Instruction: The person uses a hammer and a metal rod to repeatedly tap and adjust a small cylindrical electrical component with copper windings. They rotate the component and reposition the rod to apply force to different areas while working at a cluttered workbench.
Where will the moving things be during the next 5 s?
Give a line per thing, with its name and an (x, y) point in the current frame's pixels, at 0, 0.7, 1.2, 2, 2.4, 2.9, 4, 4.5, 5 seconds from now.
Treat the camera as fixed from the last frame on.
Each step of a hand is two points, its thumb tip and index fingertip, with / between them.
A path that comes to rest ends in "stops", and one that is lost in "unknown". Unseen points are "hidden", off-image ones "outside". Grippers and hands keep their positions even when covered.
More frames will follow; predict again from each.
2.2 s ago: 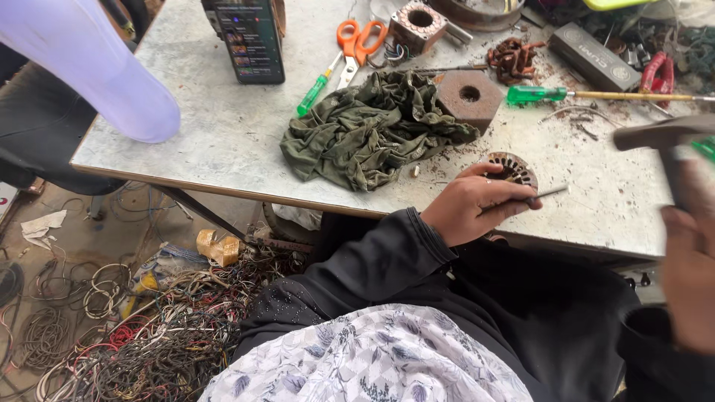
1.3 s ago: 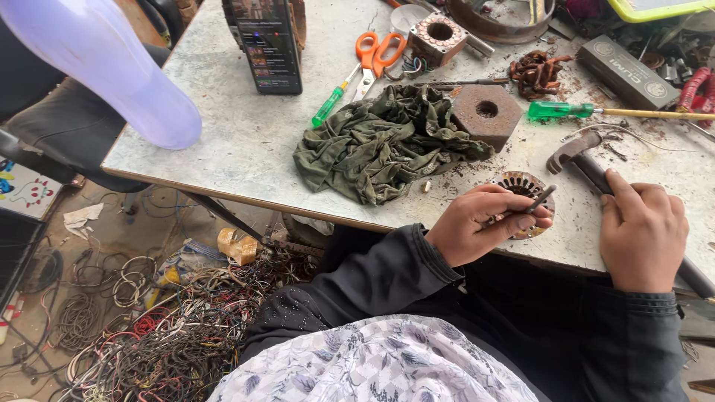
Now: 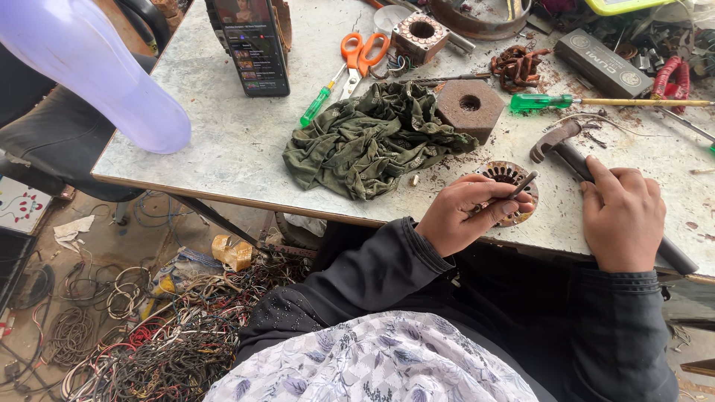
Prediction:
thin metal rod: (518, 189) (519, 187) (510, 187) (506, 185) (513, 191) (513, 191) (522, 196) stops

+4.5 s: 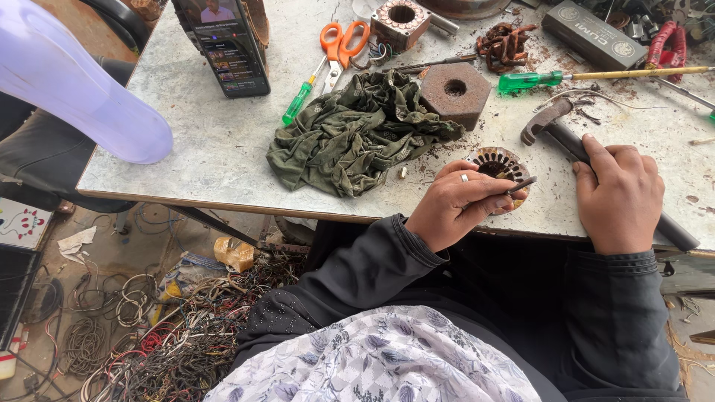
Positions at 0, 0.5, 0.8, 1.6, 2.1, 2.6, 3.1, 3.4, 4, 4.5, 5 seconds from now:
claw hammer: (587, 159) (586, 160) (587, 159) (589, 159) (590, 159) (592, 165) (639, 204) outside (710, 230) (705, 207) outside
thin metal rod: (516, 188) (517, 183) (515, 182) (514, 183) (515, 184) (499, 186) (508, 183) (506, 186) (509, 184) stops
right hand: (579, 162)/(588, 143) (581, 164)/(588, 143) (580, 163)/(587, 145) (580, 163)/(586, 141) (579, 163)/(585, 140) (580, 164)/(602, 134) (625, 223)/(666, 171) outside (704, 247)/outside (680, 235)/(704, 170) (660, 240)/(665, 180)

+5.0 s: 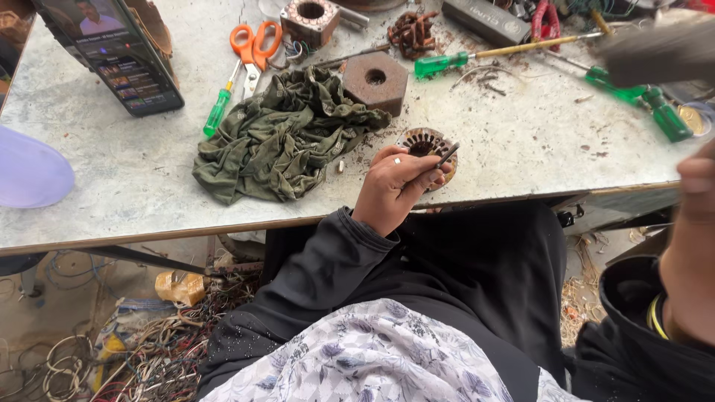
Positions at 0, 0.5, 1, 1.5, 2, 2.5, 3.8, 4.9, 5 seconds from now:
claw hammer: (676, 61) (623, 86) (535, 150) (581, 138) (529, 146) (527, 145) (527, 145) (538, 108) (625, 84)
thin metal rod: (445, 157) (444, 157) (440, 159) (437, 160) (433, 166) (433, 157) (441, 160) (449, 157) (451, 154)
left hand: (434, 176)/(441, 169) (434, 176)/(441, 167) (433, 174)/(438, 164) (435, 174)/(439, 164) (435, 182)/(432, 171) (433, 163)/(433, 151) (438, 176)/(440, 160) (440, 174)/(448, 160) (439, 174)/(447, 162)
right hand: (568, 186)/(562, 133) (553, 181)/(537, 130) (556, 180)/(536, 130) (574, 169)/(570, 120) (508, 134)/(494, 104) (427, 199)/(430, 161) (448, 192)/(437, 168) (550, 130)/(552, 110) (583, 137)/(586, 112)

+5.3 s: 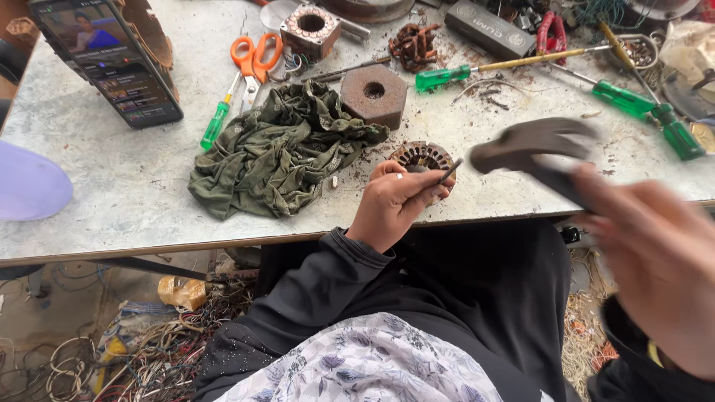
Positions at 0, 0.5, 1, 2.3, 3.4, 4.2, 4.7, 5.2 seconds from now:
claw hammer: (567, 184) (689, 64) (591, 128) (520, 142) (646, 193) (579, 175) (542, 165) (586, 186)
right hand: (579, 200)/(580, 157) (562, 209)/(546, 156) (597, 165)/(601, 131) (453, 194)/(464, 146) (580, 211)/(578, 173) (543, 205)/(529, 161) (548, 215)/(531, 170) (539, 220)/(521, 174)

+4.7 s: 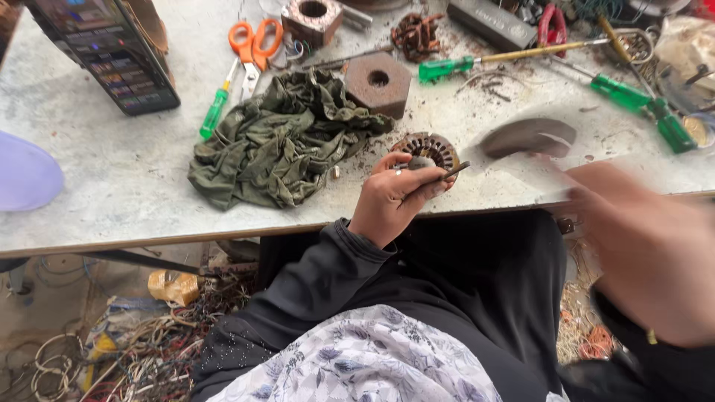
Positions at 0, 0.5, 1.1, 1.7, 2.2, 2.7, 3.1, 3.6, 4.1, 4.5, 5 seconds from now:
claw hammer: (550, 159) (592, 179) (580, 157) (540, 153) (540, 153) (540, 153) (540, 153) (540, 153) (540, 153) (529, 154) (564, 130)
thin metal rod: (454, 171) (445, 178) (437, 169) (417, 152) (447, 180) (446, 167) (457, 177) (452, 172) (463, 170) (461, 172) (452, 170)
left hand: (442, 190)/(445, 176) (439, 188)/(442, 175) (433, 183)/(434, 172) (424, 171)/(428, 157) (441, 190)/(446, 179) (443, 186)/(448, 173) (450, 186)/(456, 174) (447, 185)/(451, 174) (453, 189)/(458, 174) (449, 193)/(453, 178) (441, 188)/(446, 178)
right hand: (555, 208)/(539, 164) (546, 212)/(530, 167) (558, 151)/(558, 126) (471, 161)/(468, 133) (437, 212)/(438, 180) (447, 204)/(438, 169) (445, 202)/(437, 172) (445, 206)/(440, 163) (448, 207)/(442, 169) (504, 158)/(521, 134) (565, 145)/(569, 128)

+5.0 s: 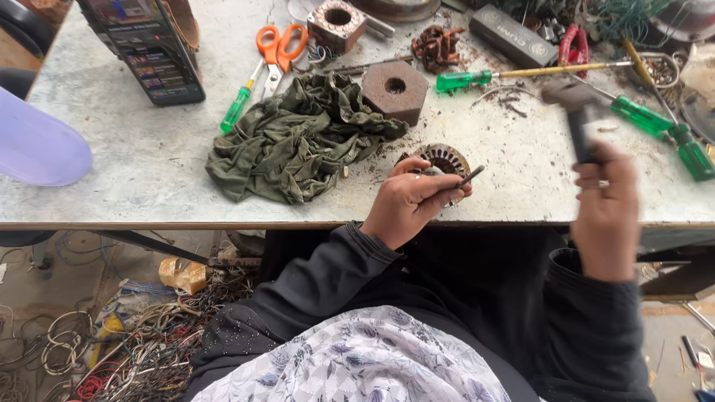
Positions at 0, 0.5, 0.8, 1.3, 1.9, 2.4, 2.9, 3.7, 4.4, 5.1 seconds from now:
claw hammer: (584, 145) (608, 196) (590, 200) (636, 186) (592, 187) (705, 189) (607, 149) (543, 175) stops
thin metal rod: (468, 178) (470, 177) (472, 176) (473, 180) (471, 183) (468, 189) (463, 197) (477, 195) (453, 165) (453, 177)
slotted cylindrical motor stator: (440, 169) (440, 169) (440, 169) (440, 169) (440, 169) (440, 169) (440, 169) (447, 174) (447, 185) (446, 173)
left hand: (456, 195)/(461, 185) (456, 197)/(462, 186) (457, 197)/(463, 185) (458, 200)/(463, 187) (457, 201)/(463, 188) (455, 204)/(462, 192) (457, 205)/(464, 196) (472, 207)/(478, 193) (450, 179)/(459, 162) (453, 198)/(462, 188)
right hand: (585, 160)/(590, 143) (597, 215)/(612, 173) (576, 217)/(603, 174) (581, 221)/(591, 176) (582, 230)/(582, 186) (571, 235)/(561, 196) (597, 175)/(601, 134) (464, 199)/(449, 169) (456, 219)/(451, 188) (454, 211)/(447, 172)

